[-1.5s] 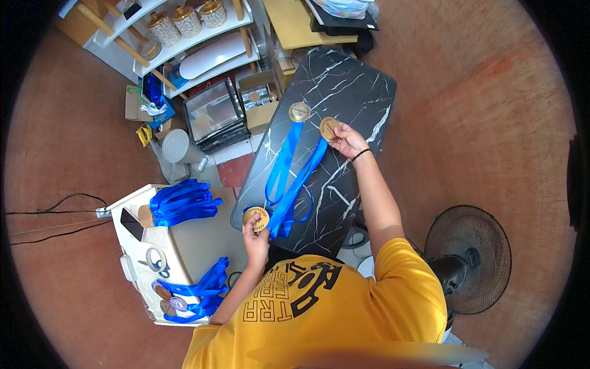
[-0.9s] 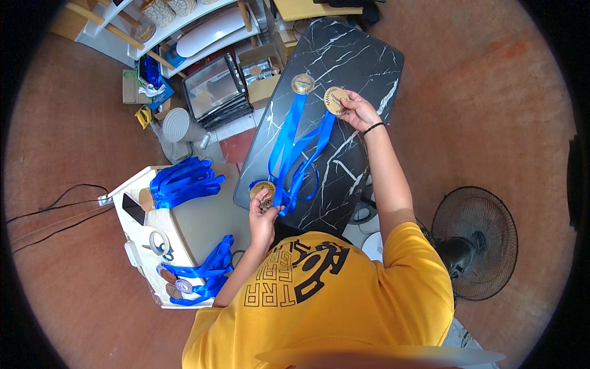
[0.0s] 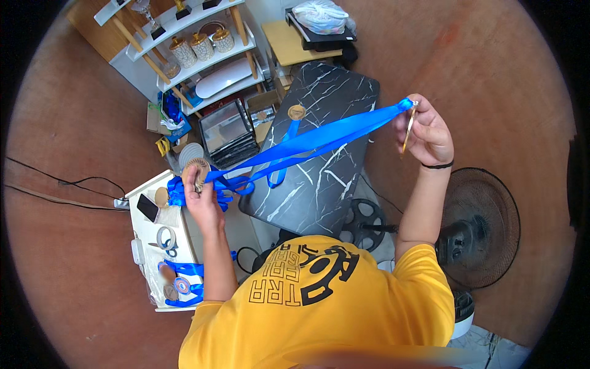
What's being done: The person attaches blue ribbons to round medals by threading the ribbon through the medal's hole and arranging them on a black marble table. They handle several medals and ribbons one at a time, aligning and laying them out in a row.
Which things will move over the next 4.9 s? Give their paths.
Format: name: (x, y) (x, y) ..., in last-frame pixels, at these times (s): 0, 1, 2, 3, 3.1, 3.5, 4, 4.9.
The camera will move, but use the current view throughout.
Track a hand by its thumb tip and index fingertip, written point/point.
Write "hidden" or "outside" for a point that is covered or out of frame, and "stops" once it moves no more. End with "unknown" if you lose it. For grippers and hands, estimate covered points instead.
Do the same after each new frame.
gold champion medal with blue ribbon: (408, 129) (437, 177) (405, 161) (423, 169) (420, 170) (421, 190) (403, 173) (366, 156)
blue-and-white emblem medal with blue ribbon: (196, 173) (141, 183) (191, 184) (207, 190) (202, 183) (179, 178) (231, 184) (306, 221)
left hand: (208, 179)/(194, 166) (140, 186)/(139, 138) (186, 183)/(181, 142) (203, 186)/(198, 147) (197, 179)/(193, 147) (178, 180)/(173, 147) (233, 167)/(229, 150) (357, 161)/(355, 146)
right hand: (418, 125)/(405, 102) (430, 154)/(424, 144) (407, 144)/(406, 135) (423, 151)/(421, 145) (421, 154)/(418, 147) (423, 173)/(420, 165) (420, 160)/(413, 138) (386, 144)/(382, 122)

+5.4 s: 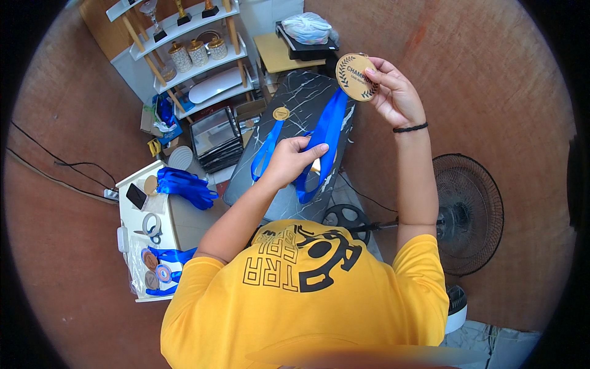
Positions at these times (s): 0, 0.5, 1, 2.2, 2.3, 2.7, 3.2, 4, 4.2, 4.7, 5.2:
gold champion medal with blue ribbon: (357, 77) (338, 83) (364, 60) (307, 128) (315, 111) (322, 92) (323, 134) (366, 146) (386, 142) (419, 126) (420, 130)
blue-and-white emblem medal with blue ribbon: (314, 166) (302, 186) (293, 186) (274, 219) (286, 221) (303, 211) (296, 202) stops
left hand: (325, 148)/(324, 154) (317, 169)/(315, 170) (295, 176)/(295, 175) (277, 222)/(275, 226) (291, 227)/(293, 225) (298, 217)/(307, 207) (283, 138)/(286, 140) (307, 155)/(318, 125) (279, 167)/(292, 140) (225, 138)/(231, 121) (211, 122)/(206, 106)
right hand: (371, 68)/(365, 59) (344, 76)/(350, 70) (374, 57)/(376, 51) (310, 125)/(310, 119) (320, 109)/(319, 99) (332, 89)/(337, 80) (324, 115)/(324, 109) (338, 141)/(345, 140) (364, 141)/(369, 136) (410, 110)/(414, 114) (414, 115)/(415, 119)

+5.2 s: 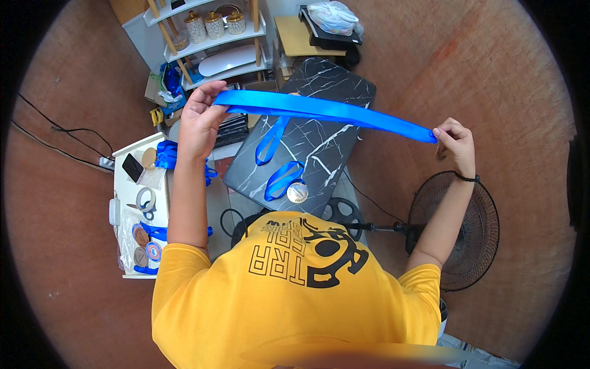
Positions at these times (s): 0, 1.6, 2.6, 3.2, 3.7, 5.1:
gold champion medal with blue ribbon: (442, 150) (409, 157) (370, 188) (370, 180) (355, 185) (328, 208)
left hand: (226, 102)/(222, 84) (151, 143)/(150, 127) (171, 54)/(163, 20) (184, 93)/(196, 64) (151, 86)/(143, 58) (207, 84)/(226, 55)
right hand: (435, 130)/(435, 135) (376, 158)/(386, 163) (349, 179)/(361, 179) (356, 173)/(366, 172) (341, 181)/(349, 180) (333, 209)/(340, 202)

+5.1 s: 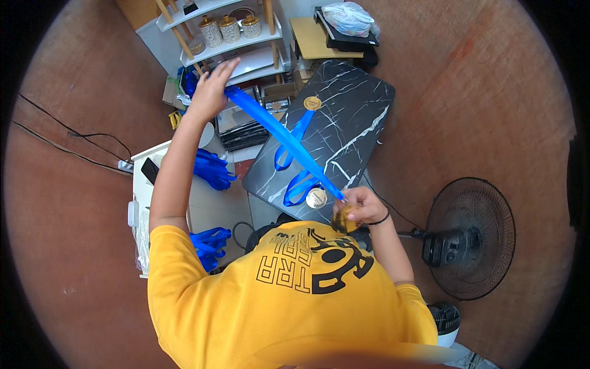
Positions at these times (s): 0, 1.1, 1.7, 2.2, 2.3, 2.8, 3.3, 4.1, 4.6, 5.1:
gold champion medal with blue ribbon: (346, 218) (324, 110) (326, 107) (326, 113) (326, 113) (325, 108) stops
blue-and-white emblem medal with blue ribbon: (316, 198) (316, 198) (316, 198) (316, 198) (316, 198) (316, 198) (316, 199) (316, 209) (348, 196) (345, 188)
left hand: (223, 91)/(241, 62) (286, 188)/(284, 189) (296, 183)/(288, 189) (295, 185)/(286, 192) (294, 183)/(284, 190) (286, 183)/(279, 164) (290, 190)/(285, 172) (309, 195)/(312, 192) (314, 167)/(315, 171) (320, 190)/(333, 169)
right hand: (350, 218)/(358, 211) (332, 114)/(334, 116) (333, 114)/(338, 114) (332, 115)/(338, 115) (332, 115)/(338, 115) (340, 144)/(343, 142) (318, 198)/(323, 184) (314, 210)/(321, 194) (351, 186)/(341, 187) (359, 172)/(331, 172)

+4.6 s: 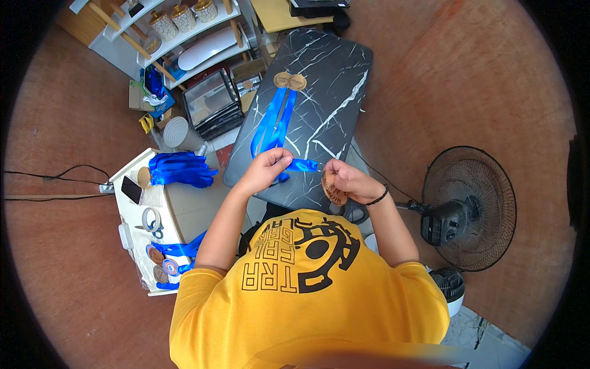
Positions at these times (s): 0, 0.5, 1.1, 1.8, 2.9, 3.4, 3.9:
blue-and-white emblem medal with blue ribbon: (334, 188) (330, 181) (329, 162) (314, 90) (332, 94) (333, 89) (333, 89)
left hand: (292, 159)/(294, 162) (302, 184)/(313, 158) (316, 171)/(321, 170) (294, 171)/(304, 178) (315, 177)/(320, 190) (314, 178)/(308, 179) (285, 149)/(290, 139)
right hand: (336, 178)/(326, 176) (342, 161)/(311, 165) (350, 148)/(342, 149) (320, 94)/(323, 92) (339, 98)/(344, 98) (307, 85)/(309, 77) (302, 83)/(303, 79)

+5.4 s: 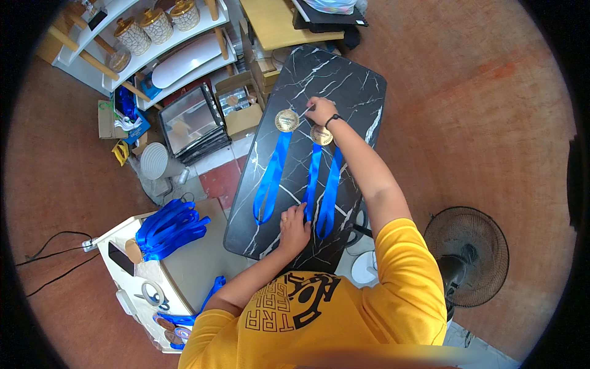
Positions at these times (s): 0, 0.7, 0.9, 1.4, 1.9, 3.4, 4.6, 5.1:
gold medal with blue ribbon: (287, 121) (298, 126) stops
left hand: (306, 222)/(303, 203) (282, 218)/(279, 209) (283, 220)/(280, 212) (285, 222)/(281, 214) (305, 228)/(297, 217) (322, 250)/(323, 228) (300, 227)/(292, 218) (299, 229)/(293, 230)
right hand: (308, 115)/(309, 107) (303, 123)/(300, 113) (303, 125)/(301, 114) (304, 121)/(302, 111) (336, 201)/(339, 200) (326, 160)/(334, 140) (310, 155)/(317, 136) (308, 155)/(316, 136)

